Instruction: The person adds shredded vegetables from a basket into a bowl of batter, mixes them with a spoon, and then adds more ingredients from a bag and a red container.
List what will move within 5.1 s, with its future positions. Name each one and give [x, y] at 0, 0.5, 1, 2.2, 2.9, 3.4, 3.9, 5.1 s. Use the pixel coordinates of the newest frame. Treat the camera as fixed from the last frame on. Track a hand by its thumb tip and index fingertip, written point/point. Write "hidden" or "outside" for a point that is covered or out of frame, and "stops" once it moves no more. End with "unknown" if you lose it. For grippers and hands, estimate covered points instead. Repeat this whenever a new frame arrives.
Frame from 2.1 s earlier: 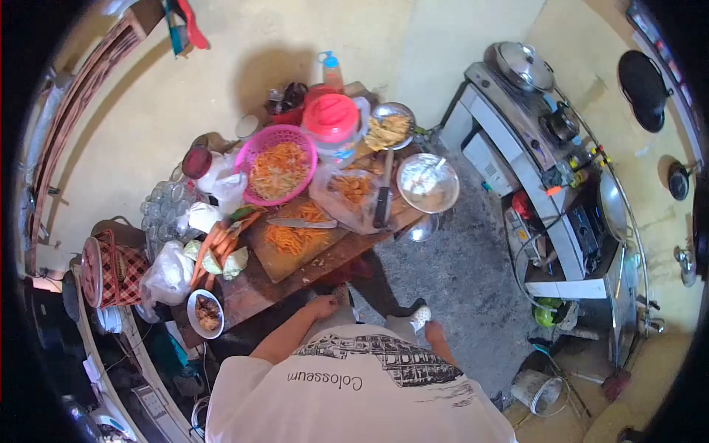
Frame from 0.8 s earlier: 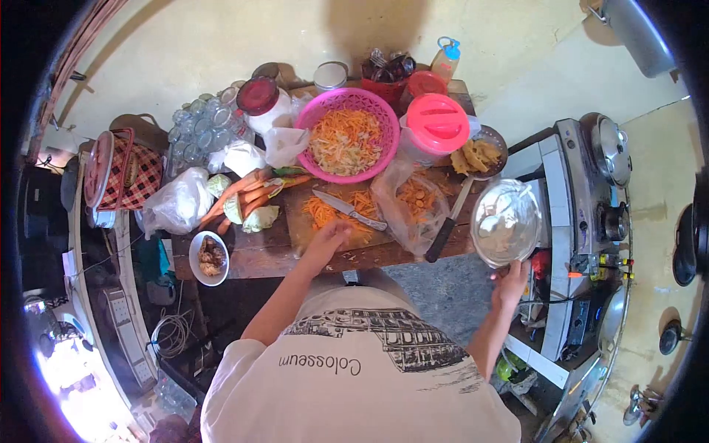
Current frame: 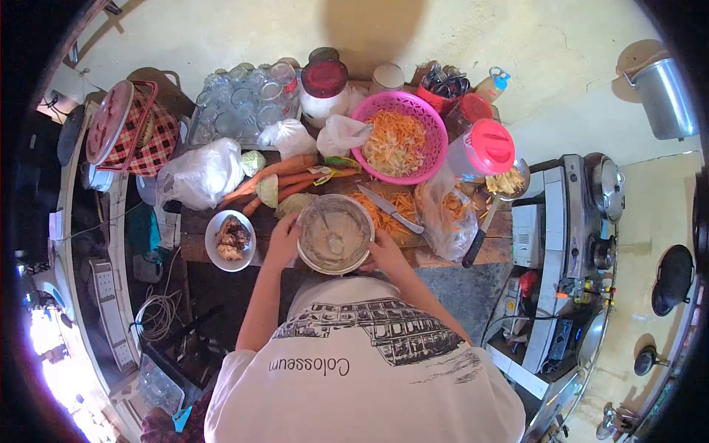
handful of shredded cabbage: hidden hidden [409, 152] [405, 143] [423, 135] [426, 137] [424, 136] [344, 229]
right hand: [366, 240]/[364, 235] [387, 164]/[389, 147] [403, 152]/[406, 142] [405, 147]/[408, 136] [427, 134]/[425, 126] [432, 135]/[431, 129] [429, 135]/[426, 129] [350, 226]/[340, 211]

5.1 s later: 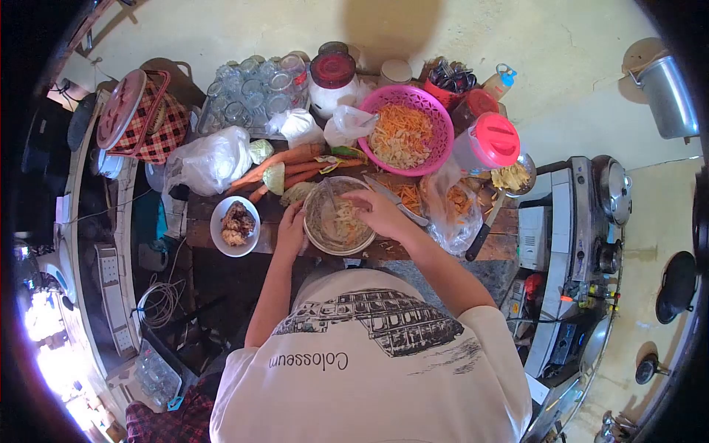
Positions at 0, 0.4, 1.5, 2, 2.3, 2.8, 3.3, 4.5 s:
handful of shredded carrot: hidden hidden [402, 112] [427, 115] [432, 122] [429, 119] [438, 115] [433, 125]
left hand: [302, 210]/[305, 202] [302, 204]/[305, 196] [293, 206]/[296, 199] [287, 206]/[290, 200] [291, 209]/[294, 200] [287, 215]/[291, 206] [291, 215]/[294, 207] [293, 216]/[297, 208]
right hand: [354, 213]/[344, 197] [393, 152]/[397, 143] [398, 128]/[401, 115] [422, 118]/[424, 112] [428, 121]/[429, 116] [432, 117]/[431, 113] [443, 114]/[440, 107] [435, 120]/[436, 115]

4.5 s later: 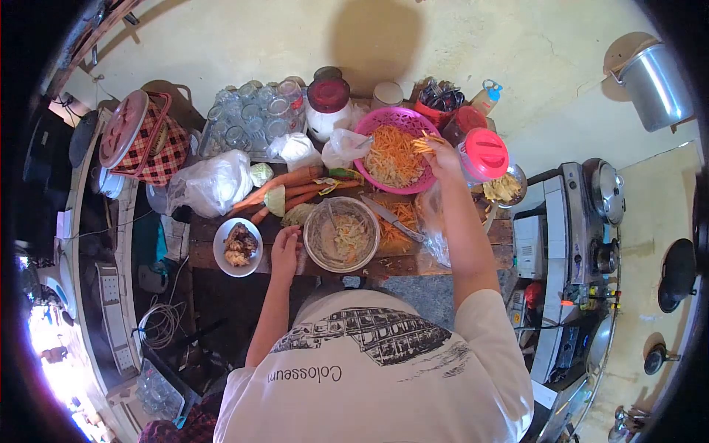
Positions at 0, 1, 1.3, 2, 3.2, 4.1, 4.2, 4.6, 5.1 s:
round mixing bowl of batter: [341, 234] [341, 234] [341, 234] [338, 233] [349, 228] stops
batter-coated metal spoon: [333, 220] [333, 220] [333, 220] hidden [356, 224] [357, 223] [350, 230] [369, 227] [357, 240]
handful of shredded carrot: [424, 144] [360, 208] [342, 238] [342, 238] hidden hidden hidden hidden hidden
left hand: [295, 235]/[299, 228] [297, 232]/[302, 226] [301, 230]/[303, 221] [310, 247]/[308, 233] [319, 232]/[314, 211] [321, 234]/[318, 212] [319, 234]/[315, 213] [326, 236]/[323, 214] [324, 234]/[321, 214]
right hand: [426, 139]/[428, 134] [365, 213]/[359, 200] [355, 226]/[355, 219] [349, 222]/[349, 218] [367, 222]/[361, 211] [364, 222]/[360, 213] [365, 241]/[359, 234] [382, 227]/[378, 220] [372, 255]/[368, 247]

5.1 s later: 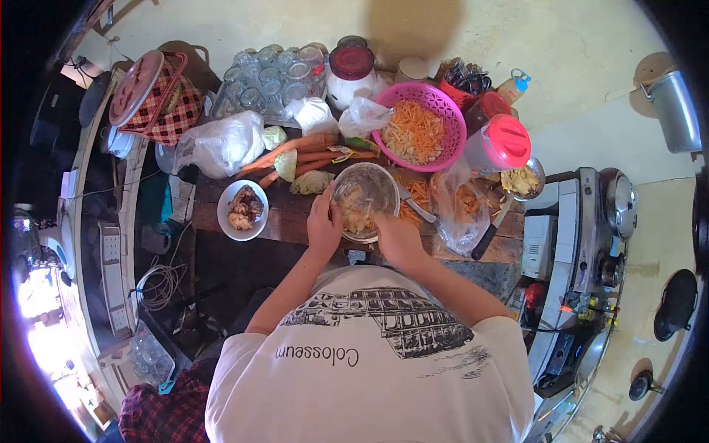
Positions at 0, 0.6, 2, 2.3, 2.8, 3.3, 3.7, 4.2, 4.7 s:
batter-coated metal spoon: [367, 213] [372, 219] [380, 197] [363, 208] [375, 207] [371, 204] [379, 191] [357, 201] [386, 213]
left hand: [333, 203]/[333, 181] [329, 209]/[328, 186] [331, 207]/[327, 184] [330, 207]/[325, 185] [333, 208]/[329, 185] [326, 206]/[320, 186] [327, 204]/[321, 183] [339, 192]/[342, 168] [339, 197]/[340, 174]
right hand: [381, 230]/[377, 221] [386, 227]/[384, 219] [393, 209]/[387, 199] [378, 227]/[370, 218] [379, 221]/[379, 211] [382, 218]/[381, 211] [391, 202]/[387, 193] [368, 213]/[359, 205] [399, 215]/[396, 209]

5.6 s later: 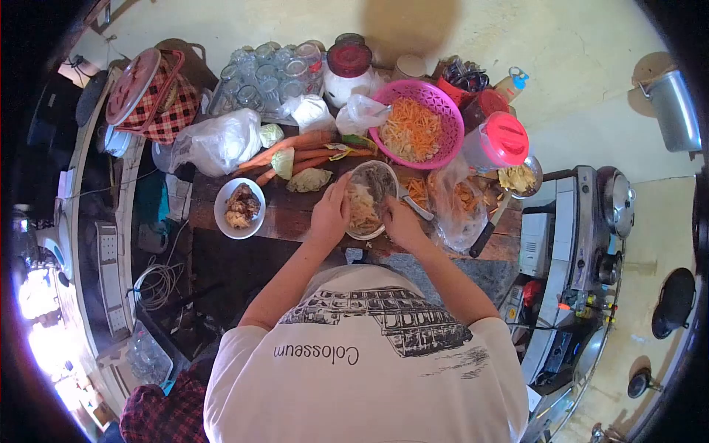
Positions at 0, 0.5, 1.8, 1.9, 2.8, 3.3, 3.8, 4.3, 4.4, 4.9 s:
round mixing bowl of batter: [369, 199] [367, 200] [349, 194] stops
flour-dusted metal spoon: hidden hidden hidden hidden hidden [374, 121] [383, 122] [398, 119] [394, 118] [377, 192]
left hand: [346, 197]/[348, 173] [341, 198]/[342, 175] [316, 194]/[313, 176] stops
right hand: [384, 213]/[384, 207] [392, 221]/[390, 213] [378, 215]/[376, 208] [380, 206]/[379, 197] [375, 110]/[379, 111] [387, 117]/[384, 122] [404, 121]/[401, 128] [424, 120]/[416, 124] [430, 123]/[422, 124] [397, 196]/[399, 193]

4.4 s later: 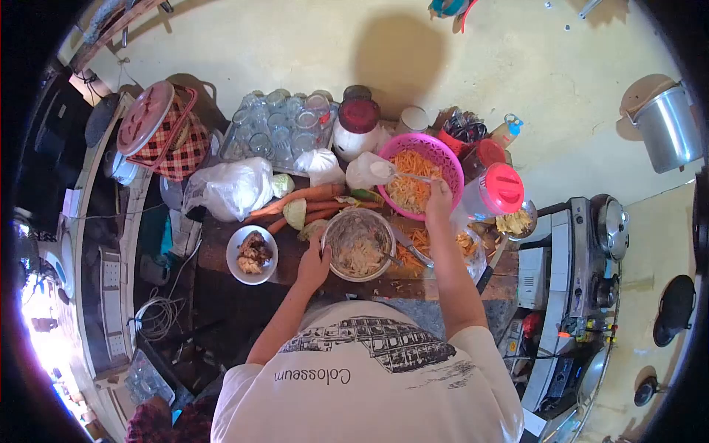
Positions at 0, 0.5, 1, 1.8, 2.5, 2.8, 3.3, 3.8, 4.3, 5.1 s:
flour-dusted metal spoon: [401, 174] [387, 246] [390, 247] [396, 205] [400, 173] [401, 175] [404, 178] [387, 240] [388, 244] [393, 178]
right hand: [434, 178]/[426, 180] [406, 249]/[407, 246] [415, 252]/[415, 251] [376, 174]/[378, 171] [417, 169]/[413, 177] [419, 171]/[416, 179] [437, 180]/[428, 187] [413, 237]/[412, 239] [413, 249]/[413, 247] [399, 184]/[406, 178]

